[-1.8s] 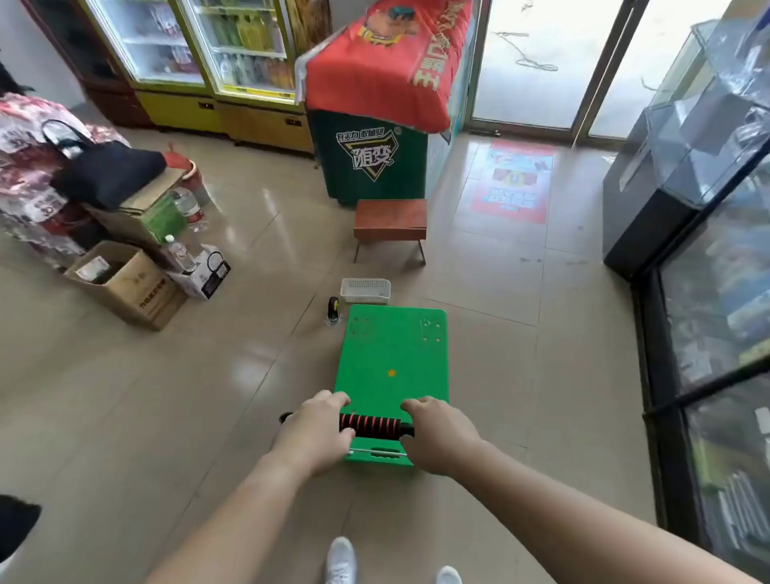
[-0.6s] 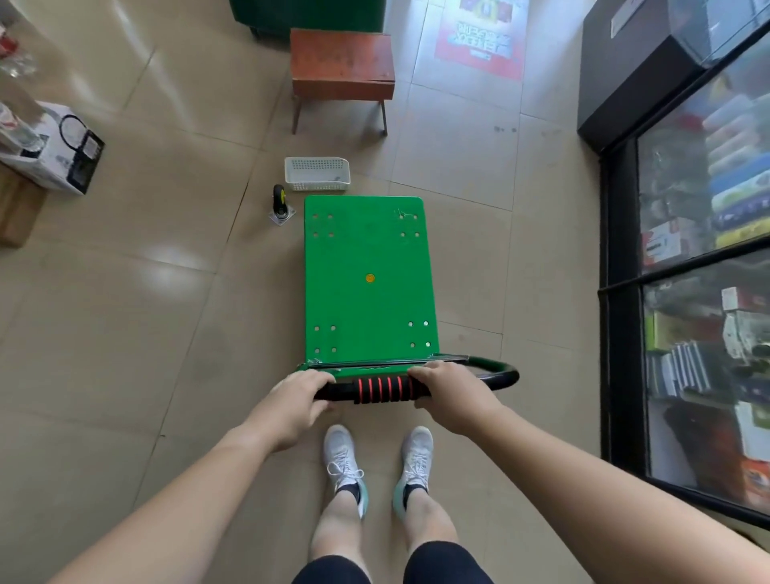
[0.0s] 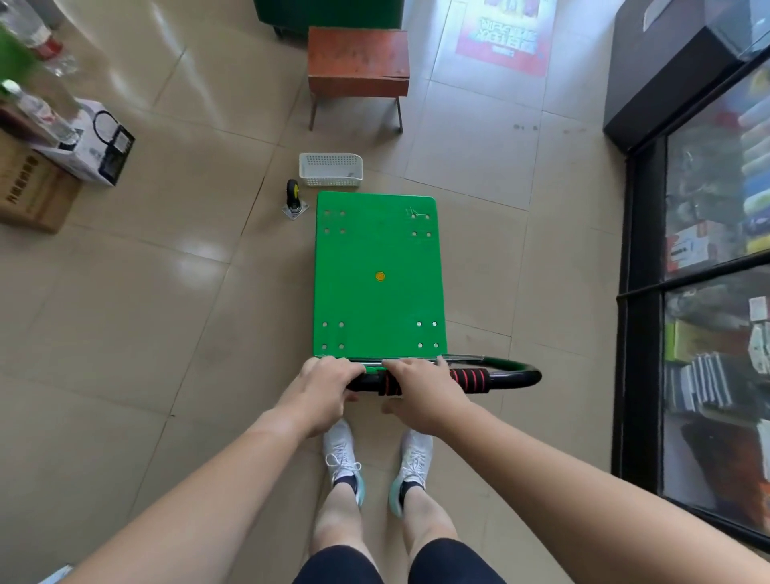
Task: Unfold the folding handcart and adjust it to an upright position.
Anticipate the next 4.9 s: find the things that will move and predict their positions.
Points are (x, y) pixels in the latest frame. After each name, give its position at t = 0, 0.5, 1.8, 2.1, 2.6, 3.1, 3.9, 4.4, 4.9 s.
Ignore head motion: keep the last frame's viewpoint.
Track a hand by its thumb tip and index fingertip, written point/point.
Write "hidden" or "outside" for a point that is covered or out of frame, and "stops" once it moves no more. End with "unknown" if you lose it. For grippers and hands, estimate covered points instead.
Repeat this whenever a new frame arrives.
green folding handcart: (380, 281) (390, 282) (397, 275) (393, 279) (405, 274) (405, 274) (404, 280) (355, 270) (331, 268)
left hand: (351, 384)/(364, 367) (388, 405)/(387, 366) (424, 379)/(423, 369) (422, 389)/(425, 377) (431, 377)/(440, 364) (436, 374)/(436, 347) (413, 356)/(392, 361) (385, 359)/(376, 357) (378, 355)/(371, 354)
right hand: (380, 407)/(383, 365) (434, 401)/(422, 382) (482, 380)/(487, 381) (487, 399)/(495, 404) (492, 405)/(489, 363) (471, 381)/(475, 379) (491, 380)/(493, 382) (456, 380)/(461, 377) (451, 370)/(457, 370)

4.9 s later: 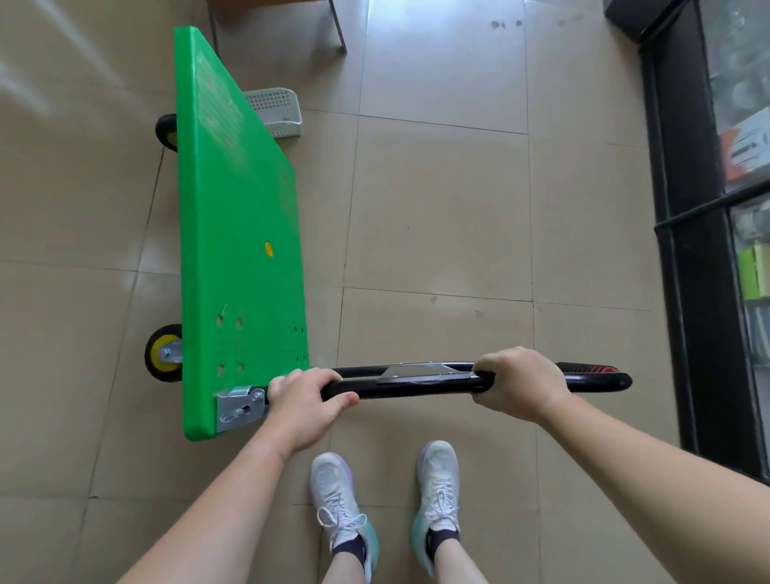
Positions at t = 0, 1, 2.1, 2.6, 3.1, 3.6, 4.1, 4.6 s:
green folding handcart: (265, 253) (285, 250) outside stops
left hand: (356, 386)/(345, 383) (400, 385)/(388, 377) unknown
right hand: (482, 389)/(492, 388) (513, 391)/(509, 385) unknown

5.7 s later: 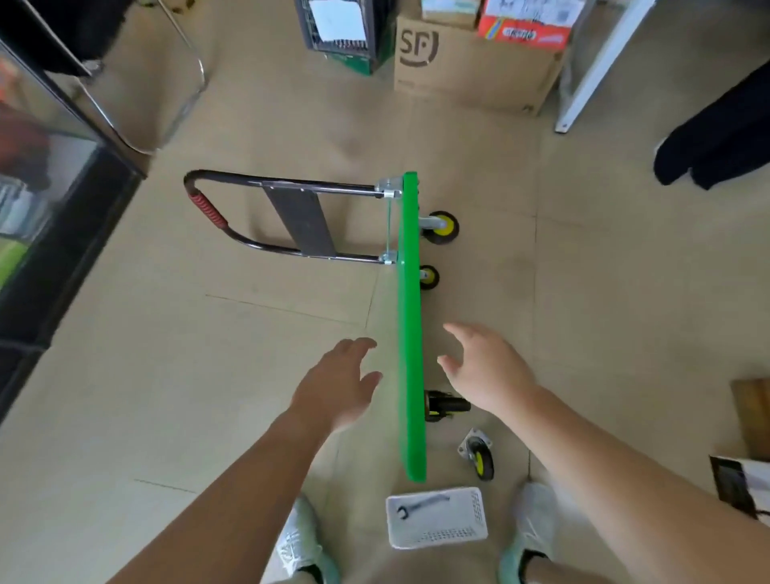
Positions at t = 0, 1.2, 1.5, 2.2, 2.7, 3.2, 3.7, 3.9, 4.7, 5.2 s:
green folding handcart: (411, 323) (401, 366) (381, 374) (330, 413) (338, 446) (341, 450) (342, 451) (343, 443) (353, 446) (354, 450)
left hand: (376, 369)/(373, 339) (404, 346)/(416, 333) (384, 356)/(394, 343) (333, 432)/(326, 392) (359, 485)/(342, 424) (363, 481)/(343, 430) (359, 477)/(343, 431) (359, 474)/(343, 431) (355, 484)/(336, 448) (356, 489)/(336, 447)
right hand: (440, 353)/(443, 317) (387, 428)/(398, 372) (371, 441)/(379, 379) (321, 483)/(323, 435) (329, 528)/(328, 468) (336, 534)/(333, 480) (337, 542)/(339, 470) (345, 528)/(346, 468) (418, 525)/(417, 503) (428, 518)/(422, 501)

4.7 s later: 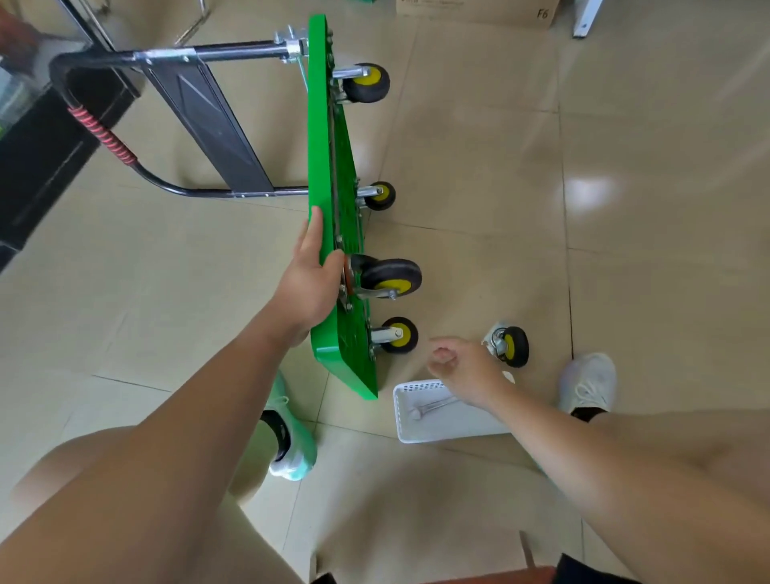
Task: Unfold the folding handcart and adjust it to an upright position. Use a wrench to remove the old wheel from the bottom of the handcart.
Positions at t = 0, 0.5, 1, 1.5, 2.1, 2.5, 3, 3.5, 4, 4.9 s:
silver open-end wrench: (433, 407) (433, 407) (431, 397) (431, 400) (426, 398) (419, 390) (404, 331) (413, 232) (395, 198) (396, 148)
right hand: (431, 366)/(430, 345) (447, 399)/(438, 386) (451, 397)/(444, 399) (449, 395)/(442, 398) (443, 401)/(437, 402) (433, 392)/(426, 383) (410, 354)/(413, 350) (409, 269)/(400, 263) (420, 240)/(404, 216) (417, 185)/(418, 176)

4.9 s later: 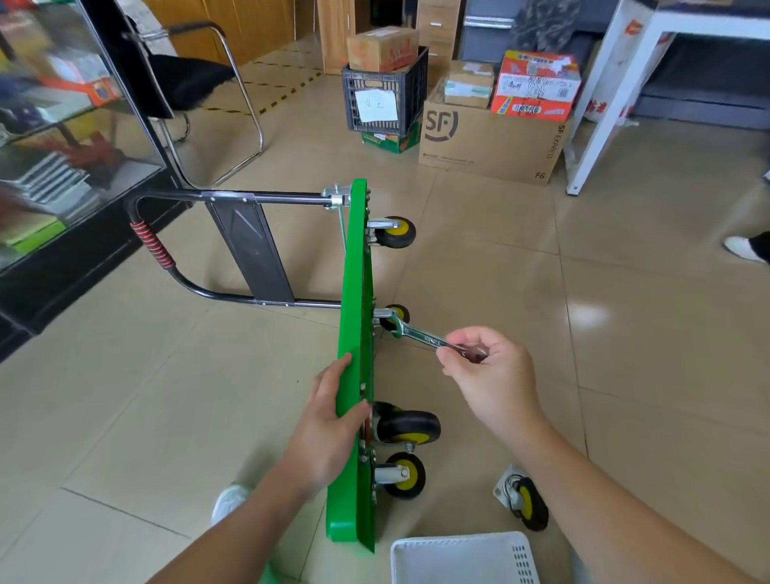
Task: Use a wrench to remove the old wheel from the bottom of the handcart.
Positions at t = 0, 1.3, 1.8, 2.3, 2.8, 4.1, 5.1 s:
green folding handcart: (356, 341) (350, 340) (347, 343) (351, 339) (353, 340) (351, 340) (348, 326)
silver open-end wrench: (433, 341) (383, 355) (376, 363) (382, 349) (386, 357) (381, 342) (368, 332)
left hand: (359, 401)/(348, 352) (364, 402)/(353, 353) (362, 403)/(351, 352) (362, 404)/(351, 353) (362, 403)/(351, 353) (364, 406)/(354, 352) (352, 386)/(352, 341)
right hand: (443, 351)/(446, 347) (377, 344)/(375, 353) (357, 369)/(356, 364) (366, 341)/(397, 369) (362, 369)/(365, 354) (370, 348)/(363, 351) (353, 340)/(351, 344)

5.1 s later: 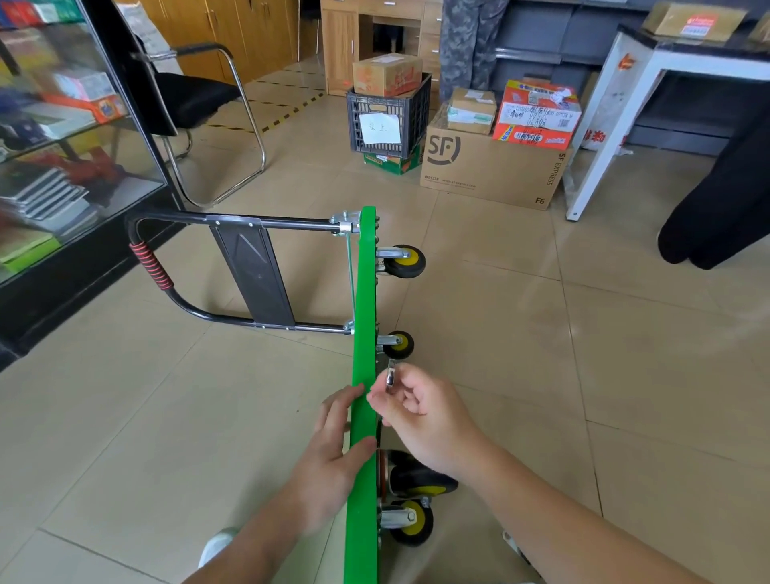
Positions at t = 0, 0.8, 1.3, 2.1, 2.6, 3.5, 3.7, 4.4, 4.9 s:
silver open-end wrench: (390, 383) (379, 372) (377, 391) (383, 363) (383, 375) (397, 478) (413, 407) (381, 368) (395, 473)
left hand: (368, 437)/(369, 387) (367, 428)/(360, 375) (366, 426)/(363, 382) (365, 427)/(360, 381) (363, 427)/(358, 381) (363, 424)/(357, 380) (365, 423)/(357, 379) (361, 423)/(365, 376) (360, 427)/(364, 378)
right hand: (374, 392)/(372, 396) (368, 383)/(360, 381) (363, 398)/(350, 399) (367, 365)/(363, 368) (365, 388)/(361, 381) (404, 476)/(387, 473) (408, 401)/(407, 389) (365, 367)/(362, 366) (389, 476)/(372, 468)

